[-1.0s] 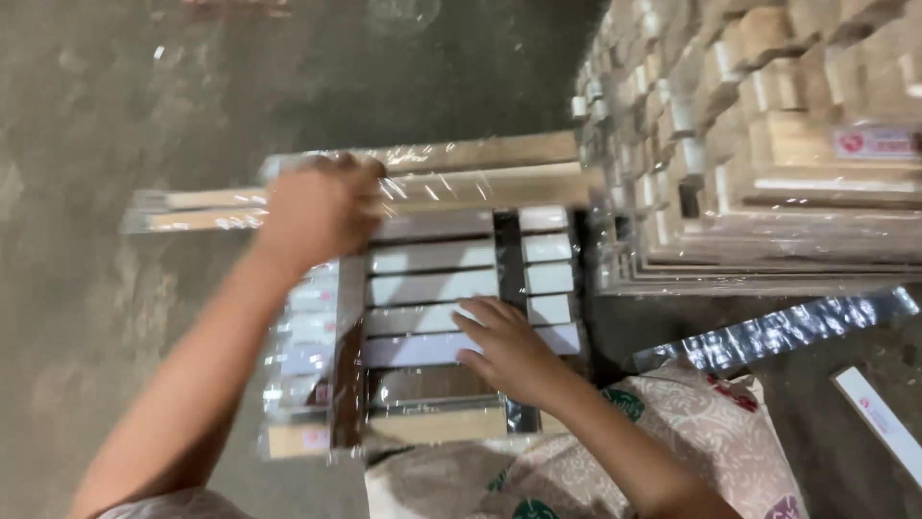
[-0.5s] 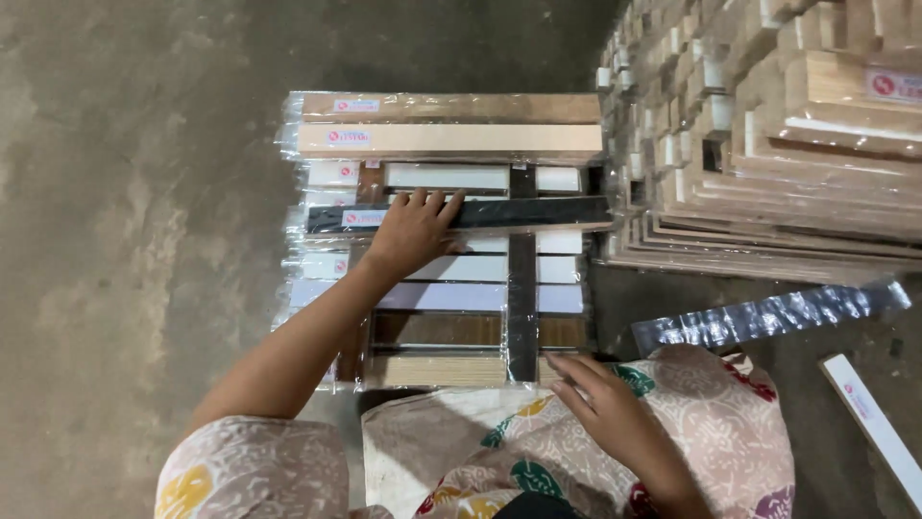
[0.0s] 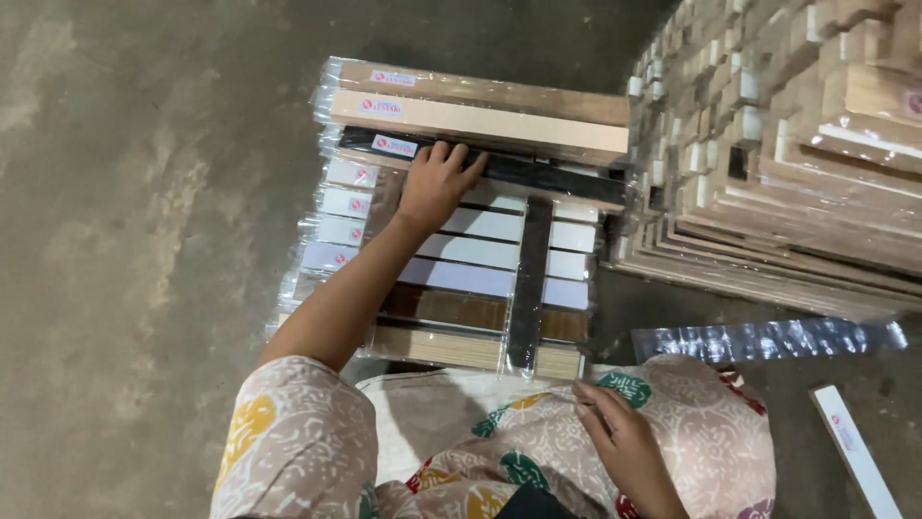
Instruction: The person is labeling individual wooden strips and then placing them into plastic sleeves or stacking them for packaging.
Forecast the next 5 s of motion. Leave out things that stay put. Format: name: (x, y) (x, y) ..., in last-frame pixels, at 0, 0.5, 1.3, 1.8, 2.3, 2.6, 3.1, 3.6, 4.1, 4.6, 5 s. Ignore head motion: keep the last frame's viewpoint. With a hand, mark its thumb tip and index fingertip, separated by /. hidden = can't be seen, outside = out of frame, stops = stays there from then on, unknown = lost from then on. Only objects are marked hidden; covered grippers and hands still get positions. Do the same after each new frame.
white labeled wooden strip: (862, 461) (862, 461) (862, 461) outside outside outside outside outside outside outside outside
clear plastic sleeve: (771, 340) (771, 340) (771, 340) (771, 340) (738, 327) (803, 374) (875, 385) (897, 411) (890, 399) (882, 411) outside
left hand: (458, 178)/(484, 151) (458, 163)/(469, 144) (621, 321)/(630, 307) (633, 322)/(635, 310) (689, 326)/(672, 323) (900, 415)/(907, 429) outside outside outside outside outside
right hand: (580, 409)/(574, 382) (599, 423)/(591, 393) outside outside outside outside outside outside outside outside outside

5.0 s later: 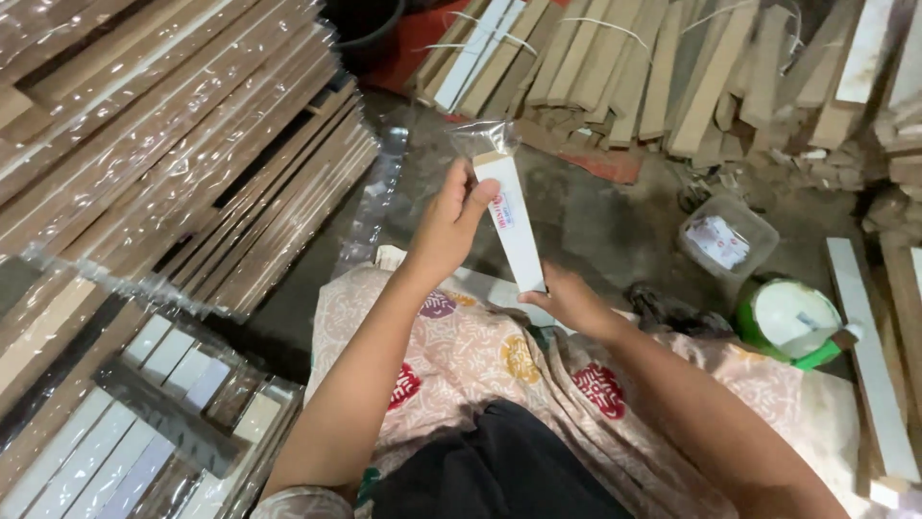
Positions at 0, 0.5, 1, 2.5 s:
white labeled wooden strip: (516, 238) (615, 258) (645, 242) (354, 319)
clear plastic sleeve: (483, 141) (696, 153) (767, 122) (383, 303)
left hand: (493, 181)/(487, 174) (623, 247)/(630, 238) (646, 267)/(640, 225) (307, 343)/(295, 335)
right hand: (519, 291)/(529, 260) (692, 139)/(665, 143) (773, 120)/(725, 129) (518, 256)/(514, 252)

